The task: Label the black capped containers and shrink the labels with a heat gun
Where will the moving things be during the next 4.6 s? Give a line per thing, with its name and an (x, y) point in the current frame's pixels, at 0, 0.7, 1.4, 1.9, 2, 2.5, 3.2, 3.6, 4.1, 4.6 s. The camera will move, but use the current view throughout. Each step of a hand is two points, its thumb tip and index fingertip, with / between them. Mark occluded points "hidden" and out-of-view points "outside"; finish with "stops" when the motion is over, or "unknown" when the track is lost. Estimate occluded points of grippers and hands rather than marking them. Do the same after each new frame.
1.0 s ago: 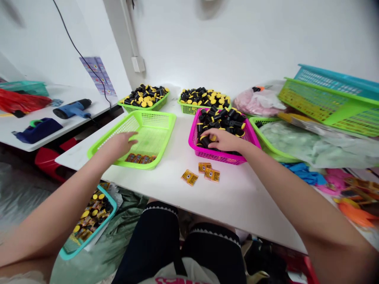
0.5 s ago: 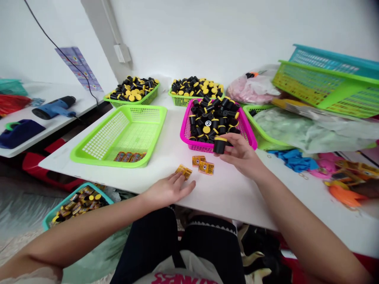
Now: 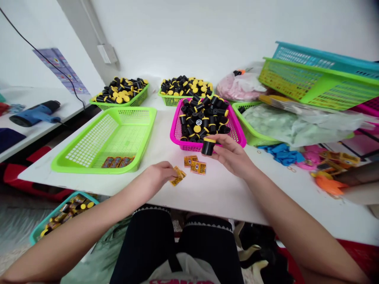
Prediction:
black container with yellow cap: (208, 147) (215, 141) (214, 141) (212, 145) (211, 145) (197, 152) (198, 154) (193, 157) (190, 162) (88, 144)
orange printed sleeve label: (178, 175) (199, 157) (200, 153) (200, 154) (200, 155) (192, 155) (195, 157) (168, 154) (131, 150) (92, 145)
left hand: (175, 176)/(180, 179) (200, 156)/(201, 157) (198, 154)/(195, 163) (198, 155)/(198, 162) (198, 155)/(199, 161) (201, 161)/(200, 141) (202, 163)/(195, 139) (203, 164)/(197, 143) (202, 173)/(201, 148) (106, 151)/(97, 145)
right hand: (215, 147)/(213, 139) (220, 142)/(219, 131) (220, 142)/(220, 132) (219, 144)/(217, 135) (217, 145)/(215, 136) (204, 159)/(209, 156) (197, 167)/(196, 151) (197, 167)/(191, 154) (193, 175)/(190, 164) (209, 146)/(212, 145)

